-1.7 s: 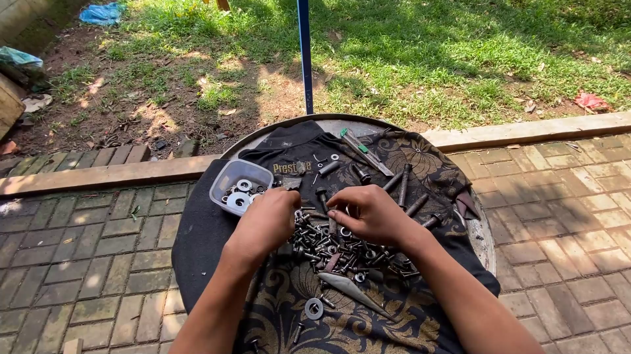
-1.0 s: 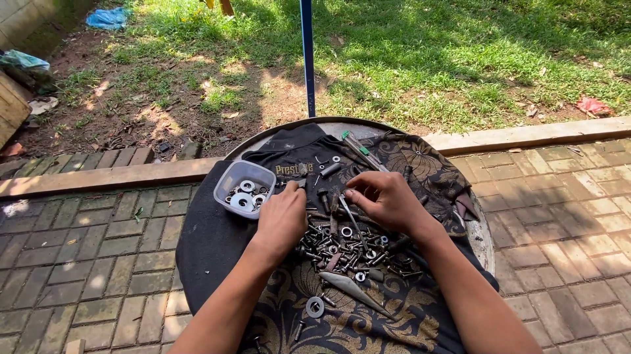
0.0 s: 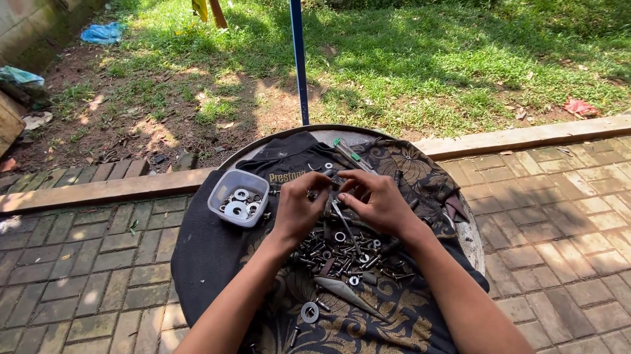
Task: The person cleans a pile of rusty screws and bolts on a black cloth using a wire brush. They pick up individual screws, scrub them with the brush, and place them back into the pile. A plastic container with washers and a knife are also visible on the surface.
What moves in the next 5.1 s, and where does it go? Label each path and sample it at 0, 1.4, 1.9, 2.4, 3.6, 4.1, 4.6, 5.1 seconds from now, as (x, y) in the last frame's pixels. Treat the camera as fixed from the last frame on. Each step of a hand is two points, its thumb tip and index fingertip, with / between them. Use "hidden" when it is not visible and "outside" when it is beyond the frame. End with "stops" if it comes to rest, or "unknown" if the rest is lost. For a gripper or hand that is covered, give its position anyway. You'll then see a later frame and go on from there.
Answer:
long steel bolt: hidden (408, 230) (328, 224) (311, 250) (315, 258) (313, 256) (314, 259) (310, 247)
left hand: (329, 189)/(333, 183) (392, 240)/(392, 242) (330, 229)/(322, 227) (310, 206)/(308, 217) (318, 214)/(320, 220) (319, 218)/(324, 223) (320, 217)/(320, 223) (315, 207)/(311, 214)
right hand: (342, 196)/(334, 179) (419, 226)/(420, 224) (322, 196)/(327, 194) (315, 222)/(313, 221) (321, 241)/(318, 238) (315, 241)/(313, 239) (316, 240)/(318, 241) (320, 261)/(324, 262)

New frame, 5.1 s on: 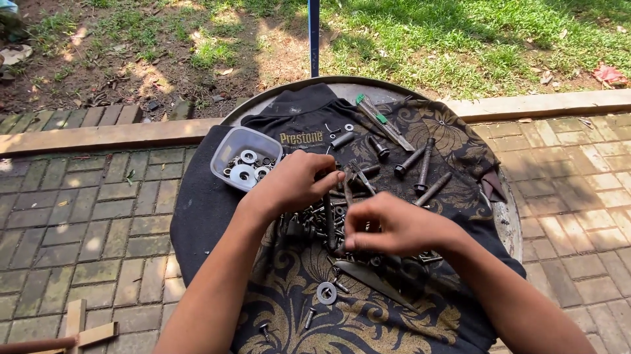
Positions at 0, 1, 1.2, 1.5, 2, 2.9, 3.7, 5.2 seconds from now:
long steel bolt: (329, 220) (327, 220) (323, 227) (321, 230) (337, 254) (329, 274) (342, 258) (344, 273)
gray metal knife blade: (369, 278) (368, 262) (366, 248) (376, 229) (384, 221) (399, 204) stops
left hand: (340, 176)/(333, 183) (331, 175)/(326, 186) (330, 184)/(326, 194) (328, 189)/(324, 201) (337, 212)/(332, 220) (313, 256)/(315, 250) (323, 233)/(337, 226) (332, 234)/(340, 227)
right hand: (346, 241)/(350, 242) (369, 257)/(381, 255) (369, 254)/(377, 250) (369, 297)/(376, 288) (358, 226)/(366, 224) (336, 260)/(342, 261) (345, 249)/(350, 247) (340, 273)/(349, 248)

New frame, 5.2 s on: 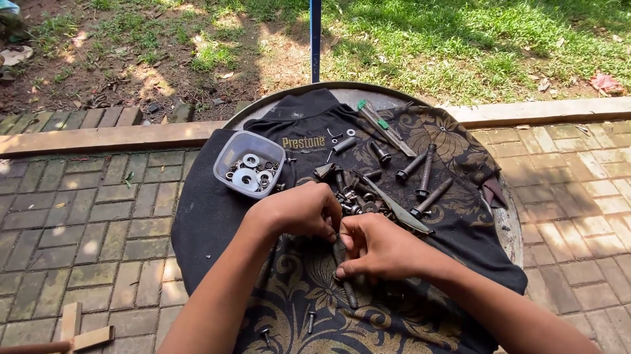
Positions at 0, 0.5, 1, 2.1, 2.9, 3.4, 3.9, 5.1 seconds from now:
long steel bolt: (345, 277) (345, 275) (345, 276) (347, 276) (346, 277) (347, 276) (347, 277) (358, 276)
right hand: (341, 277)/(350, 252) (342, 272)/(358, 250) (342, 274)/(357, 253) (346, 275)/(359, 257) (346, 269)/(361, 251) (345, 274)/(358, 256) (342, 277)/(355, 260) (347, 264)/(358, 251)

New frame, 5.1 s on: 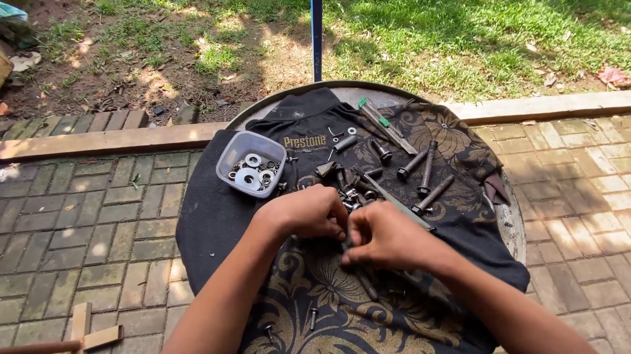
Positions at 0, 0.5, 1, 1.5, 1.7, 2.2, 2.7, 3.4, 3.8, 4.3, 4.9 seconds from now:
long steel bolt: (360, 273) (362, 271) (345, 272) (333, 272) stops
small piece of sandpaper: (347, 248) (345, 241) hidden hidden hidden hidden (335, 240) (337, 243) (337, 244) hidden hidden
left hand: (346, 237)/(350, 233) (333, 239)/(344, 226) (332, 234)/(343, 233) (325, 232)/(341, 229) (322, 229)/(336, 229) (322, 228)/(338, 231) (323, 229)/(338, 229) (323, 230)/(337, 229) (323, 231)/(336, 230) (326, 230)/(341, 230) (327, 231)/(343, 229)
right hand: (348, 261)/(359, 248) (348, 257)/(354, 248) (349, 245)/(347, 243) (336, 252)/(336, 248) (340, 265)/(339, 259) (345, 245)/(342, 238) (344, 255)/(337, 245) (338, 258)/(337, 255) (336, 263)/(334, 258) (344, 251)/(337, 246) (343, 265)/(334, 261)

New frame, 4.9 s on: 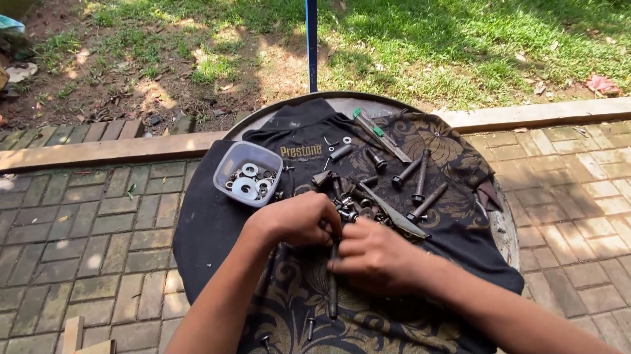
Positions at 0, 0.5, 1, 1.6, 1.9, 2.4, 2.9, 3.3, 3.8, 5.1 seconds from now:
long steel bolt: (333, 282) (334, 283) (336, 282) (335, 282) (332, 282) (331, 271) (330, 272) (330, 271) (331, 269) (333, 279)
wire brush with worn dark bristles: hidden hidden hidden hidden hidden (305, 322) (305, 322) (305, 322) (305, 322) (360, 160)
left hand: (324, 239)/(340, 237) (326, 240)/(341, 242) (330, 239)/(344, 242) (337, 243)/(348, 239) (328, 242)/(341, 238) (317, 238)/(333, 240) (318, 241)/(333, 240) (319, 240)/(336, 241) (319, 239)/(335, 238) (328, 243)/(339, 239)
right hand: (339, 273)/(331, 269) (343, 260)/(334, 257) (344, 265)/(335, 261) (349, 253)/(339, 258) (345, 262)/(336, 264) (346, 253)/(341, 250) (338, 258)/(330, 256) (345, 253)/(338, 252) (350, 275)/(340, 281) (380, 176)/(391, 166)

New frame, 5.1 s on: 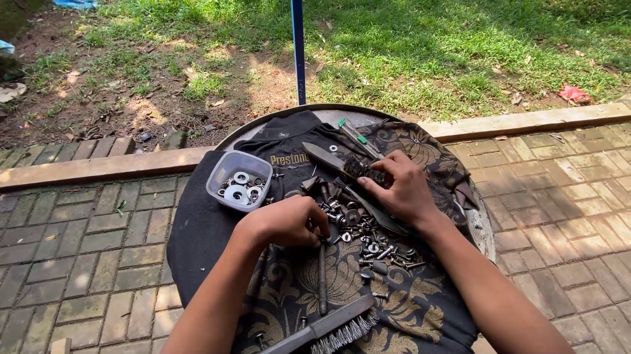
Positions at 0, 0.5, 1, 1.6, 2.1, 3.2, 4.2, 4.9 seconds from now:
long steel bolt: (322, 277) (321, 277) (322, 259) hidden hidden (332, 283) (326, 295) (322, 291)
wire brush with silver bristles: (323, 328) (312, 331) (291, 292) (220, 241) (228, 225) stops
left hand: (317, 243)/(327, 239) (312, 245)/(326, 241) (314, 243)/(326, 240) (362, 222)/(355, 226) (347, 247)/(336, 237) (333, 252)/(336, 237) (325, 247)/(321, 242) (317, 242)/(319, 243)
right hand: (364, 179)/(374, 169) (361, 345)/(343, 308) (350, 270)/(347, 275) (236, 236)/(279, 230) (322, 193)/(341, 199) (351, 215)/(347, 211) (328, 283)/(322, 280) (328, 273)/(326, 271)

